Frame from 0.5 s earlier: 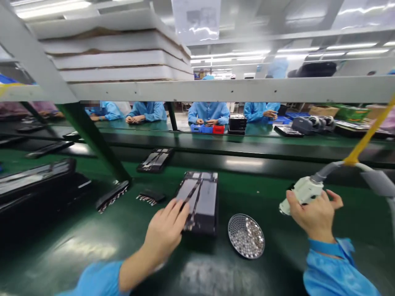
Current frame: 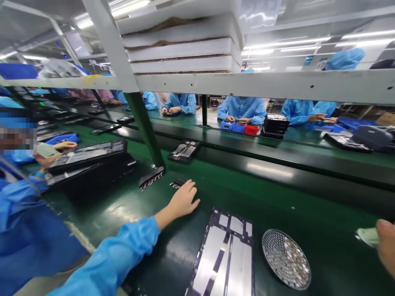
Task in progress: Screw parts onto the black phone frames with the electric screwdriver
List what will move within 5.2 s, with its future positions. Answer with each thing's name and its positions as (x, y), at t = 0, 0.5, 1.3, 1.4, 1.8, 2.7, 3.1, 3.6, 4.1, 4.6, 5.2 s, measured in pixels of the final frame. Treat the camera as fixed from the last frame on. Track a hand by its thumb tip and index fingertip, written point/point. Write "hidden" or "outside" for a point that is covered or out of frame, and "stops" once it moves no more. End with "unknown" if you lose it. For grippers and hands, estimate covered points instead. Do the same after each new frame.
white electric screwdriver: (385, 232) (387, 232) (389, 224) (392, 227) (338, 232) (315, 228) (314, 229) (295, 217) (284, 211) stops
black phone frame with silver panels: (223, 259) (223, 259) (223, 259) (223, 259) (225, 256) (224, 252) (231, 272) (229, 272) stops
small black part with wires: hidden hidden (247, 230) (249, 230) (246, 236) (246, 234) (254, 248) stops
left hand: (197, 205)/(197, 198) (200, 192)/(197, 194) (251, 228)/(253, 231) (253, 234)/(254, 234) (246, 245)/(253, 228) (246, 241)/(251, 220) (254, 261)/(255, 235) (256, 262)/(258, 242) stops

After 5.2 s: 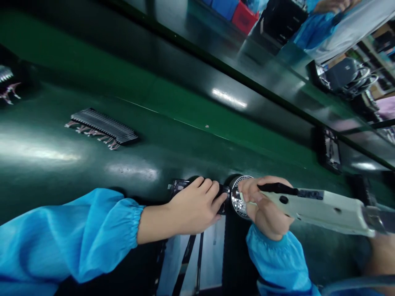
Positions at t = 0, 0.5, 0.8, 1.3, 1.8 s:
white electric screwdriver: (309, 206) (334, 205) (325, 205) (319, 203) (319, 204)
right hand: (257, 192)/(266, 184) (287, 191)/(296, 182) (280, 192)/(290, 183) (275, 190)/(285, 181) (276, 188)/(283, 183)

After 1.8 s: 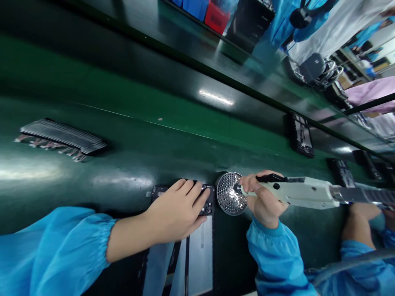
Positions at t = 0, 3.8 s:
white electric screwdriver: (293, 192) (355, 204)
black phone frame with silver panels: (181, 249) (257, 86)
left hand: (205, 214)/(208, 191) (308, 201)/(289, 172)
right hand: (255, 182)/(260, 176) (319, 188)/(325, 180)

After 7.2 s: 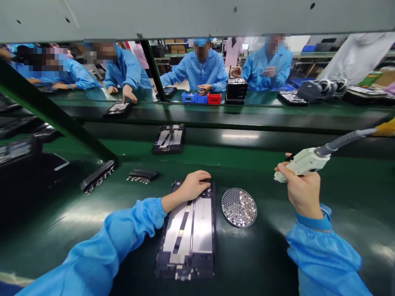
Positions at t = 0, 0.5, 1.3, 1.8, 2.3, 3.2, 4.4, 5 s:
white electric screwdriver: (302, 164) (300, 165) (260, 184) (259, 183) (227, 181) (213, 182) (260, 181) (256, 182)
black phone frame with silver panels: (188, 230) (188, 230) (189, 243) (187, 242) (187, 246) (186, 247) (189, 243) (188, 245)
small black part with wires: (206, 186) (208, 188) (210, 208) (208, 209) stops
left hand: (208, 183)/(212, 179) (210, 195)/(214, 185) (208, 219)/(211, 204) (208, 220)/(211, 207) (209, 222)/(212, 205) (209, 223)/(211, 204) (205, 224)/(210, 206) (206, 223)/(210, 205)
right hand: (277, 165)/(282, 161) (275, 165)/(283, 158) (241, 185)/(242, 178) (241, 185)/(242, 179) (220, 186)/(217, 175) (206, 188)/(203, 182) (243, 183)/(243, 175) (240, 186)/(239, 178)

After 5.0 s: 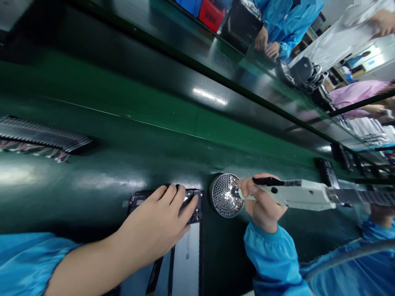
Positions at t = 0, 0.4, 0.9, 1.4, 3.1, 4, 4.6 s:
white electric screwdriver: (290, 194) (290, 194) (313, 242) (257, 268) (352, 210) (295, 171) (291, 169)
black phone frame with silver panels: (164, 257) (163, 257) (142, 281) (137, 282) (198, 126) (179, 89) (177, 88)
left hand: (189, 220)/(196, 197) (188, 220)/(195, 196) (190, 222)/(195, 191) (194, 225)/(197, 191) (172, 153)/(183, 143) (165, 108)/(163, 97) (161, 109)/(161, 99)
right hand: (253, 186)/(258, 179) (252, 187)/(259, 179) (272, 223)/(283, 205) (210, 231)/(207, 220) (309, 190)/(315, 184) (279, 165)/(278, 159) (276, 165)/(272, 158)

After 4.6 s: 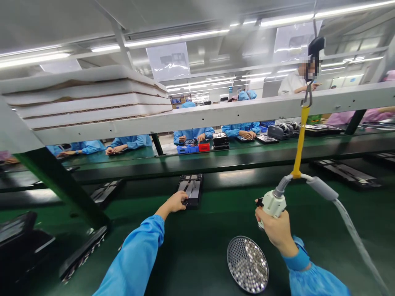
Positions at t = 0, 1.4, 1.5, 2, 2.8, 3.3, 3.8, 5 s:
white electric screwdriver: (272, 206) (274, 203) (275, 199) (249, 230) (245, 234) (274, 207) (270, 207) (269, 209)
black phone frame with silver panels: (190, 189) (180, 190) stops
left hand: (188, 203)/(188, 197) (207, 248)/(207, 233) (208, 248)/(208, 233) (211, 249)/(210, 234) (211, 249)/(210, 234) (209, 248)/(208, 233) stops
right hand: (255, 208)/(256, 204) (260, 206)/(263, 197) (260, 205)/(263, 195) (231, 233)/(232, 227) (228, 238)/(229, 232) (255, 207)/(259, 201) (254, 206)/(256, 202) (253, 208)/(256, 203)

